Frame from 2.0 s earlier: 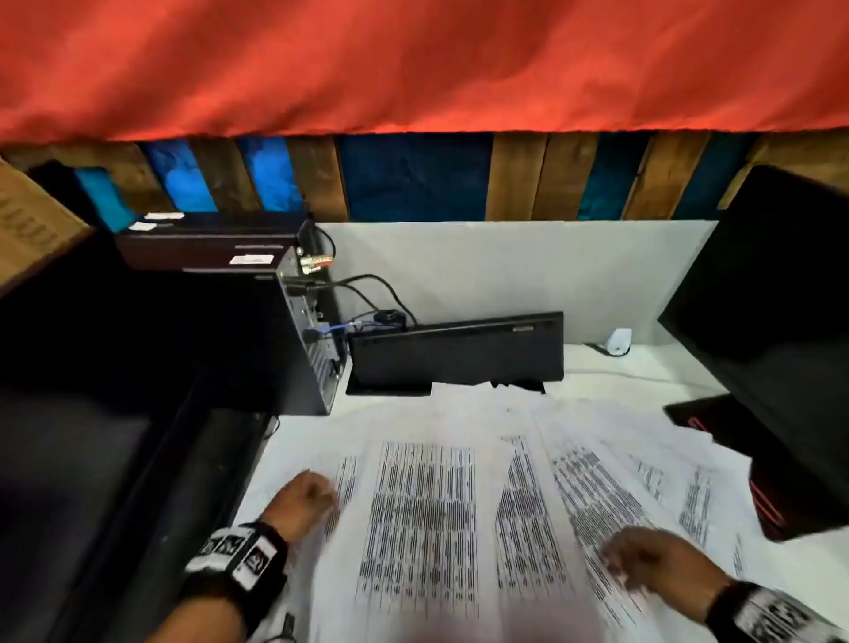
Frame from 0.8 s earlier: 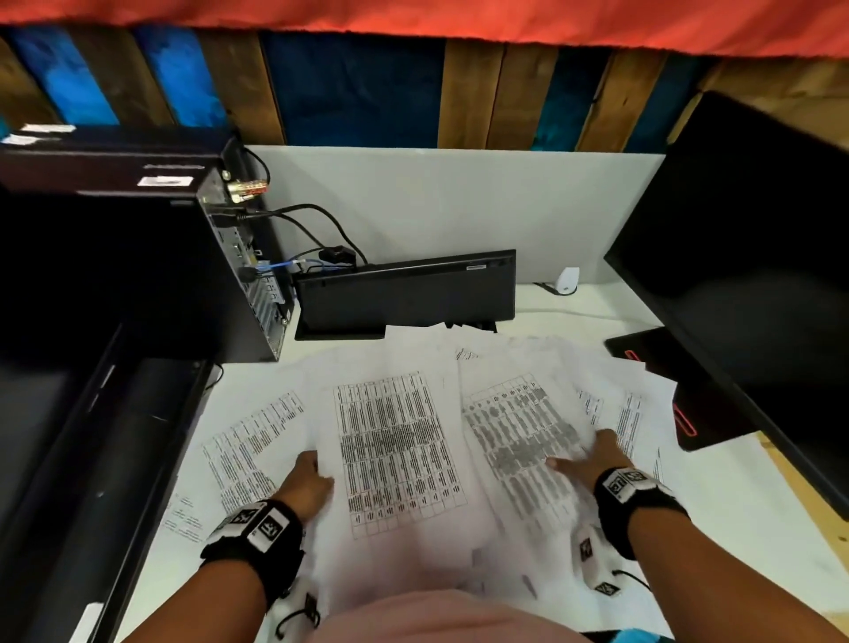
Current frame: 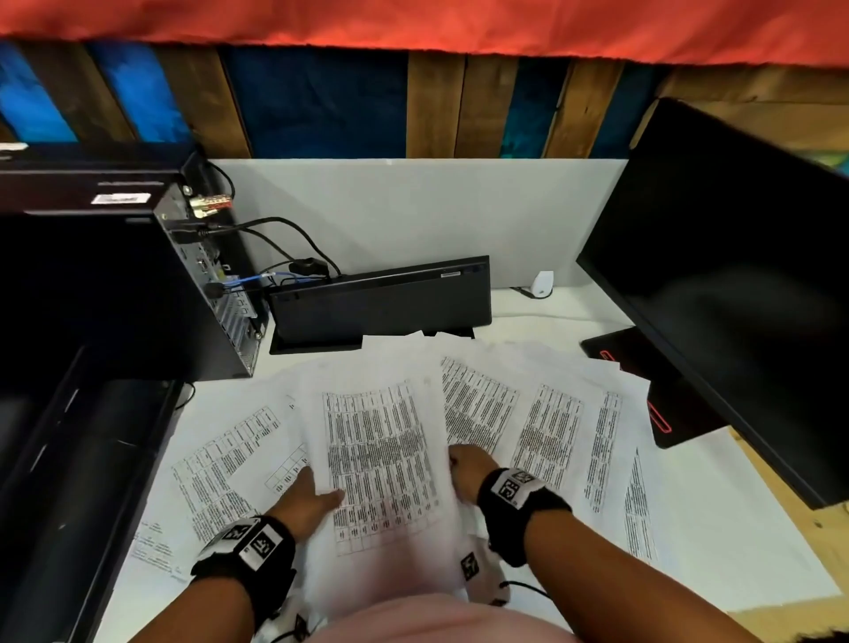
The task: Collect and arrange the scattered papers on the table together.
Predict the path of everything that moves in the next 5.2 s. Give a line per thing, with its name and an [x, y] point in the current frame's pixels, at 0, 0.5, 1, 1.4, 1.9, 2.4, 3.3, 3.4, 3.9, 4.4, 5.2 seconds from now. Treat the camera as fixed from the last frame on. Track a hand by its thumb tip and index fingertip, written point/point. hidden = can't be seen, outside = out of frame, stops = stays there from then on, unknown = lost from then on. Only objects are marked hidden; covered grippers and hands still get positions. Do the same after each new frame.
stack of printed white papers: [382, 467] [388, 471] [380, 466] [391, 470] [390, 470] [386, 481] [387, 479] [385, 485] [388, 477] [391, 474] [377, 478]
left hand: [343, 495]/[324, 467] [338, 498]/[312, 482] [343, 499]/[313, 465] [347, 498]/[311, 461] [344, 494]/[314, 463] [343, 492]/[324, 473] [339, 498]/[331, 472] [339, 486]/[327, 467] [339, 490]/[312, 471] [337, 486]/[309, 467] [327, 453]/[311, 462]
right hand: [450, 462]/[444, 479] [473, 441]/[494, 438] [444, 454]/[449, 458] [520, 449]/[562, 448] [582, 305]/[588, 289] [445, 436]/[462, 424] [549, 333]/[548, 324] [541, 321]/[538, 307] [459, 438]/[489, 426] [572, 444]/[598, 446] [564, 307]/[567, 294]

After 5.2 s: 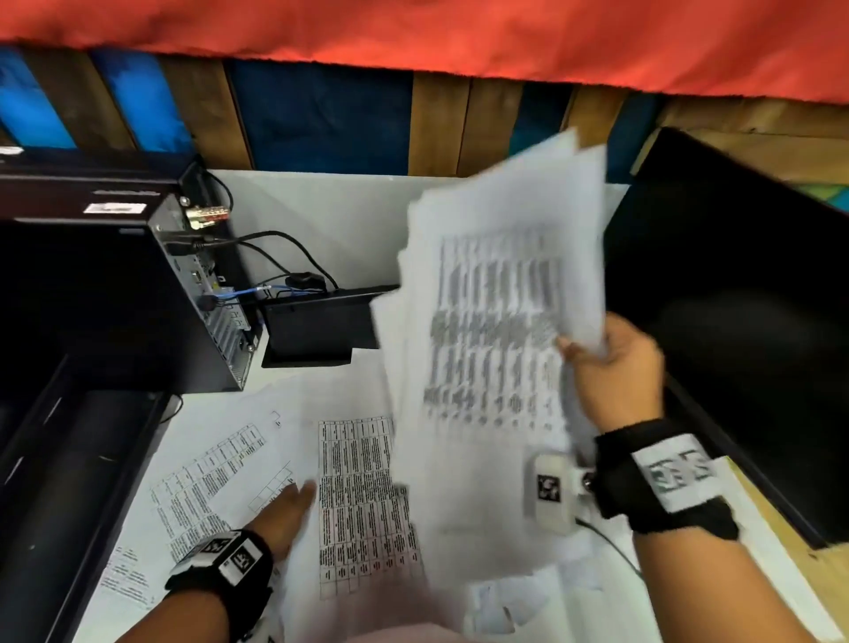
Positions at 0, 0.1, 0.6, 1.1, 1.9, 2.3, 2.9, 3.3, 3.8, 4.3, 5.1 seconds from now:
stack of printed white papers: [367, 501] [404, 478] [384, 481] [442, 466] [477, 461] [464, 469] [449, 481] [412, 489] [424, 482] [425, 497] [435, 496]
left hand: [316, 474]/[299, 482] [305, 460]/[307, 474] [344, 508]/[317, 488] [276, 483]/[265, 468] [317, 506]/[222, 499] [365, 504]/[358, 496] [311, 356]/[291, 347] [391, 475]/[324, 445] [390, 478]/[361, 465] [210, 557]/[138, 557] [239, 371]/[236, 356]
right hand: [565, 334]/[568, 321] [502, 392]/[504, 380] [440, 464]/[459, 451] [479, 478]/[503, 467] [521, 467]/[532, 468] [508, 477]/[529, 471] [491, 481]/[512, 464] [497, 456]/[521, 451] [451, 479]/[481, 463] [465, 477]/[500, 467] [464, 483]/[483, 468]

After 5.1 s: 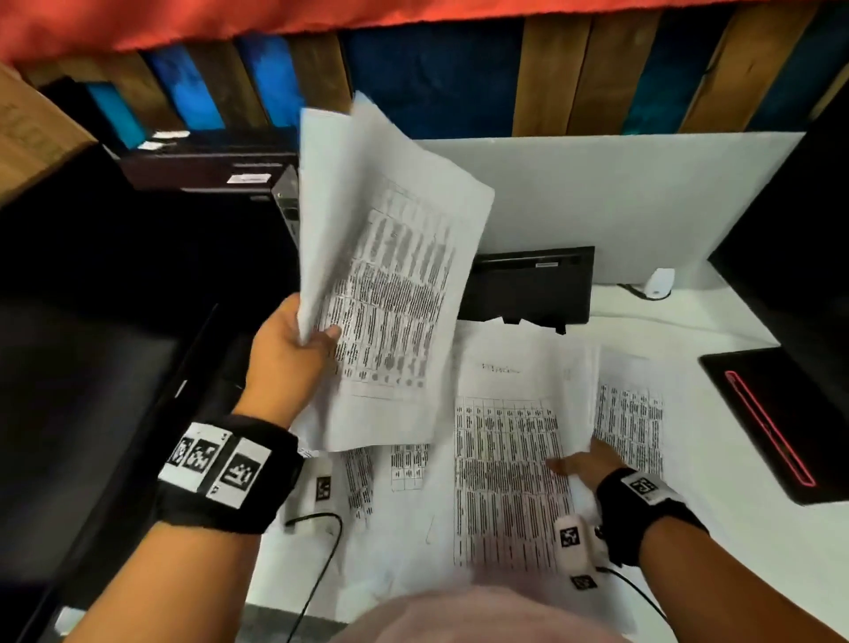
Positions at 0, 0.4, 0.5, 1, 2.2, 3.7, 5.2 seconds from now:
stack of printed white papers: [511, 471] [504, 454] [501, 459] [496, 456] [495, 461] [485, 459] [472, 459]
left hand: [334, 325]/[331, 311] [458, 474]/[434, 439] [450, 456]/[429, 454] [379, 439]/[357, 432] [412, 443]/[388, 392] [355, 432]/[344, 436] [408, 430]/[384, 429]
right hand: [542, 463]/[565, 452] [533, 425]/[554, 432] [534, 468]/[564, 448] [537, 471]/[569, 459] [520, 451]/[552, 448] [534, 470]/[565, 455] [564, 421]/[558, 440]

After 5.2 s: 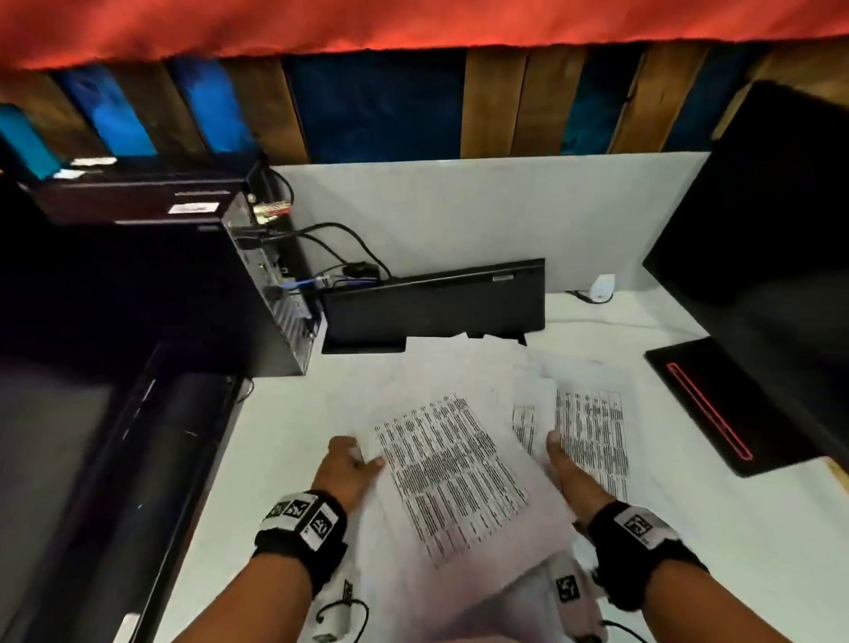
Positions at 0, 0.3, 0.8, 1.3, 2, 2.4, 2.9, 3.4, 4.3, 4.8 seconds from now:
stack of printed white papers: [454, 477] [463, 473] [520, 461] [472, 463] [449, 466] [440, 466] [469, 443] [446, 459] stops
left hand: [386, 456]/[360, 459] [404, 481]/[383, 461] [358, 454]/[348, 454] [404, 427]/[385, 437] [399, 466]/[372, 447] [397, 464]/[369, 449] [363, 425]/[356, 444] [388, 447]/[355, 445] [394, 472]/[362, 453] [391, 470]/[351, 444]
right hand: [540, 429]/[533, 447] [507, 498]/[527, 481] [606, 488]/[607, 473] [545, 483]/[549, 457] [598, 458]/[656, 460] [670, 333]/[678, 276] [532, 406]/[553, 376] [525, 453]/[523, 423] [535, 435]/[564, 419] [621, 365]/[616, 358]

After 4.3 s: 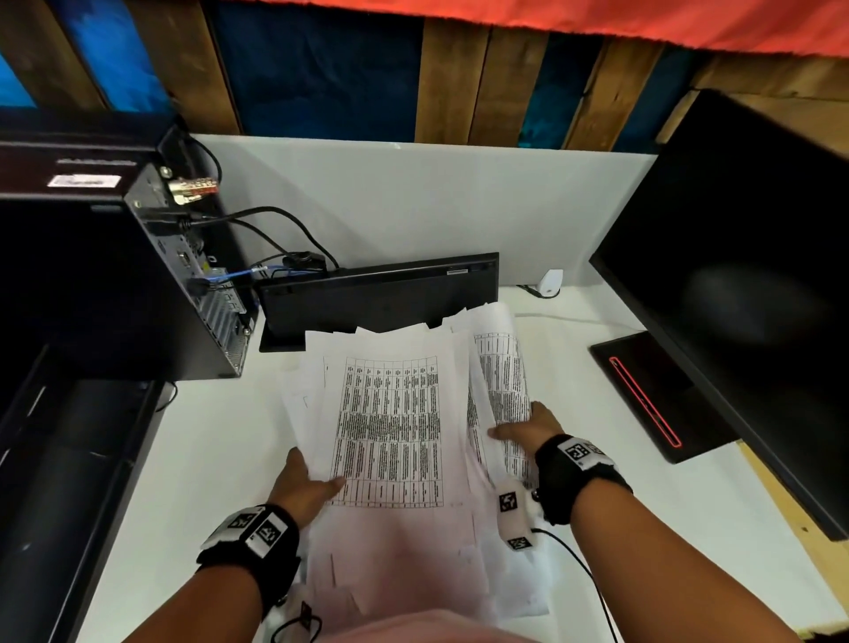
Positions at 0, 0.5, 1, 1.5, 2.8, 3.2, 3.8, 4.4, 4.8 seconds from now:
stack of printed white papers: [395, 457] [394, 461] [416, 444] [395, 457] [390, 465] [400, 446] [392, 469] [389, 461] [398, 450]
left hand: [344, 480]/[308, 460] [340, 478]/[295, 451] [322, 445]/[305, 451] [341, 468]/[314, 463] [327, 487]/[297, 456] [315, 427]/[302, 447] [317, 466]/[299, 453] [349, 470]/[306, 452] [357, 458]/[313, 457]
right hand: [490, 435]/[517, 416] [577, 367]/[572, 359] [499, 380]/[508, 364] [468, 439]/[482, 417] [618, 296]/[605, 261] [473, 402]/[475, 392] [471, 536]/[474, 520] [448, 431]/[458, 412] [436, 439]/[477, 425]

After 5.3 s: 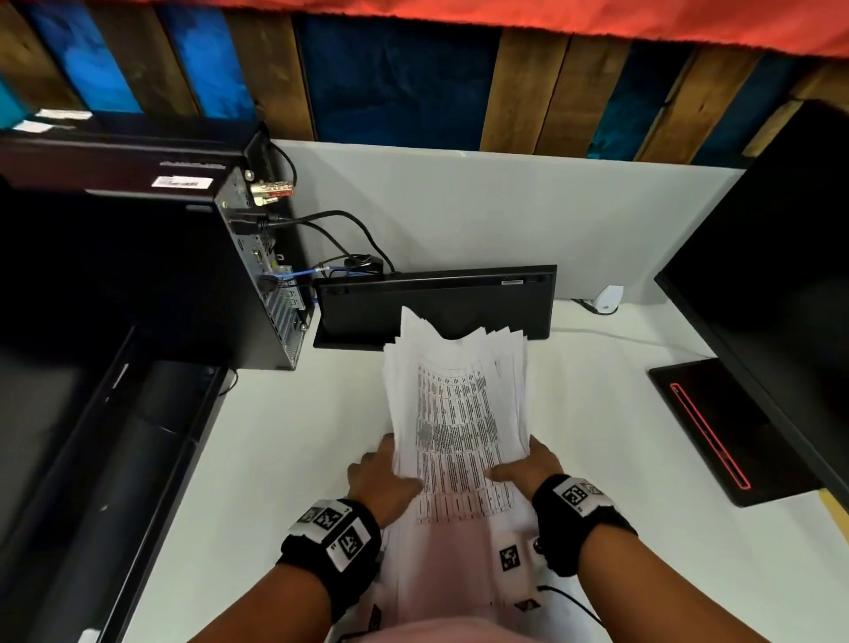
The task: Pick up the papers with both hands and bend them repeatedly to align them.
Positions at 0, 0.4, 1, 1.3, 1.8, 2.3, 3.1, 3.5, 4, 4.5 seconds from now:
stack of printed white papers: [455, 455] [480, 461] [452, 339] [451, 339] [487, 366] [480, 406] [466, 385] [451, 327] [454, 390] [463, 397]
left hand: [421, 479]/[388, 433] [438, 498]/[420, 442] [381, 382]/[376, 364] [379, 388]/[371, 359] [397, 375]/[395, 355] [420, 415]/[401, 339] [401, 387]/[398, 361] [386, 429]/[384, 372] [397, 385]/[371, 344] [357, 340]/[347, 305]
right hand: [485, 477]/[526, 444] [498, 490]/[523, 480] [506, 404]/[537, 400] [509, 393]/[551, 356] [553, 398]/[578, 402] [533, 416]/[564, 404] [508, 469]/[516, 434] [507, 448]/[512, 418] [507, 396]/[544, 390] [594, 319]/[611, 332]

